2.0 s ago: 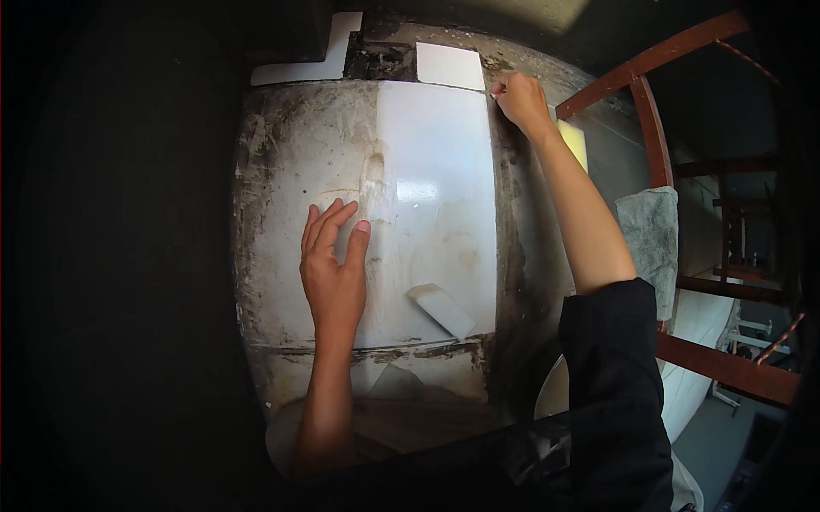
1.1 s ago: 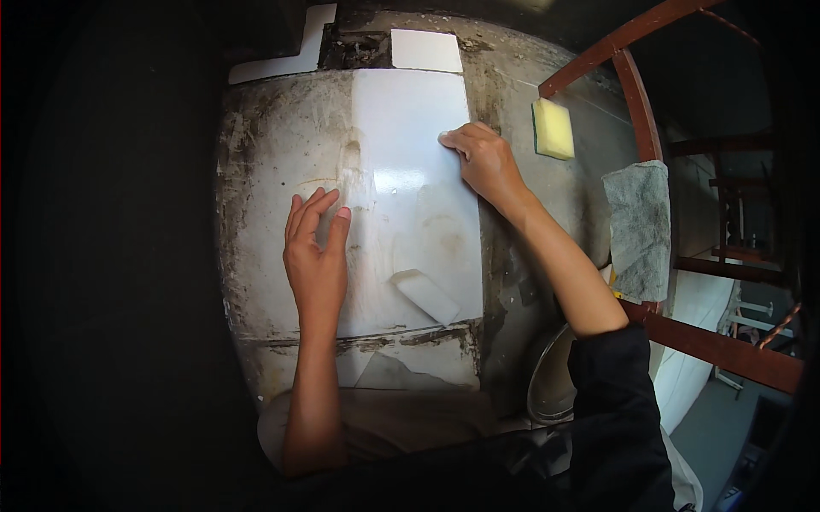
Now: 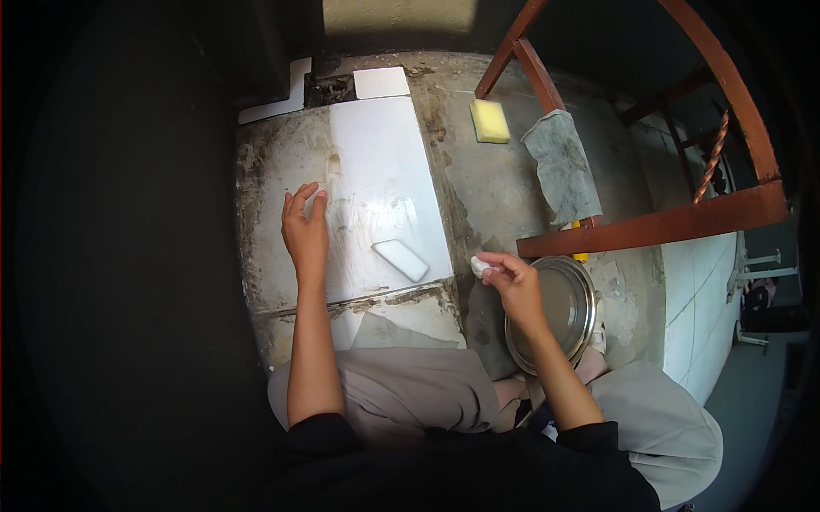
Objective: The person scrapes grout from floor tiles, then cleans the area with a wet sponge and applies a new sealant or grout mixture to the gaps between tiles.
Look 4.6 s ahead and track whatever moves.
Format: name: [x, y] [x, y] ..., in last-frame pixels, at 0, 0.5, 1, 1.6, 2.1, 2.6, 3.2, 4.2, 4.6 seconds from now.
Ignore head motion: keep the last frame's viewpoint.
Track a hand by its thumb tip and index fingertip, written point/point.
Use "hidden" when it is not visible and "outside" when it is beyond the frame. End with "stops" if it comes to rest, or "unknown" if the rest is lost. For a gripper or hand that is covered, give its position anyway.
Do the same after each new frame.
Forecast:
white rectangular sponge block: [401, 260] [401, 260] [401, 260] [356, 238] [342, 253] [340, 254] [346, 258] stops
small white sponge piece: [480, 266] [548, 307] [546, 298] [543, 298] [543, 297] [541, 295] [547, 298] [547, 296] [453, 192]
left hand: [321, 196]/[315, 189] [354, 219]/[348, 207] [355, 240]/[353, 210] [359, 257]/[343, 237] [344, 251]/[319, 243] [347, 260]/[320, 245] [352, 237]/[319, 216] [350, 232]/[318, 214] [335, 211]/[313, 203]
right hand: [487, 277]/[479, 261] [546, 313]/[546, 298] [547, 296]/[542, 286] [534, 301]/[540, 292] [535, 301]/[537, 285] [535, 302]/[539, 291] [537, 299]/[538, 286] [542, 299]/[541, 289] [452, 194]/[446, 184]

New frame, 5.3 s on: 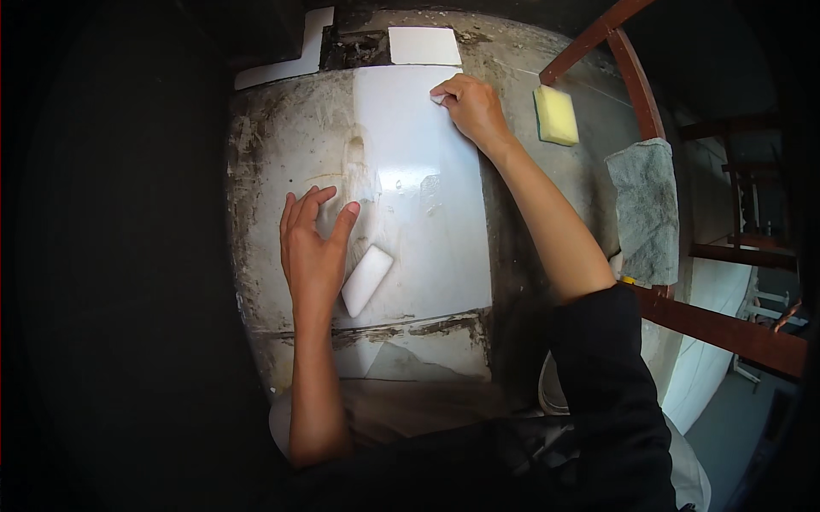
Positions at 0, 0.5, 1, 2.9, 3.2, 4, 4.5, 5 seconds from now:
small white sponge piece: [438, 97] [439, 268] [439, 78] [470, 272] [477, 299] [415, 298] [384, 305] [400, 284]
right hand: [450, 100]/[440, 96] [460, 276]/[443, 272] [441, 83]/[432, 72] [487, 278]/[471, 273] [485, 307]/[473, 299] [422, 306]/[417, 293] [391, 312]/[384, 301] [410, 288]/[403, 278]

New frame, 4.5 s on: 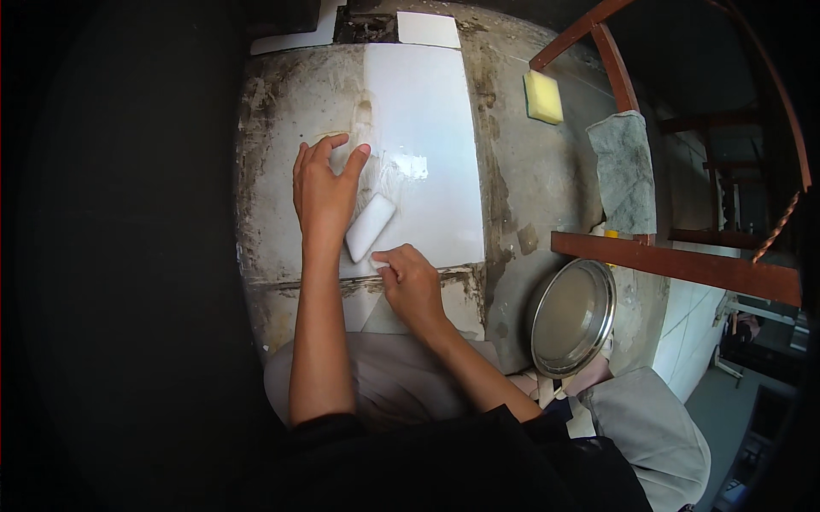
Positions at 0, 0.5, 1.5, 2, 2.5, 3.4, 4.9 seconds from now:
white rectangular sponge block: [370, 228] [370, 228] [343, 166] [305, 135] [306, 139] [290, 213] [387, 258]
small white sponge piece: [379, 261] [394, 241] [372, 245] [407, 175] [336, 276] [565, 271] [550, 287]
left hand: [361, 150]/[339, 143] [363, 152]/[340, 148] [341, 163]/[312, 156] [286, 132]/[292, 141] [287, 136]/[294, 135] [266, 210]/[272, 205] [383, 254]/[364, 233]
right hand: [386, 268]/[379, 257] [405, 245]/[397, 234] [386, 253]/[373, 243] [412, 185]/[404, 177] [351, 281]/[340, 269] [555, 271]/[560, 263] [546, 291]/[545, 276]

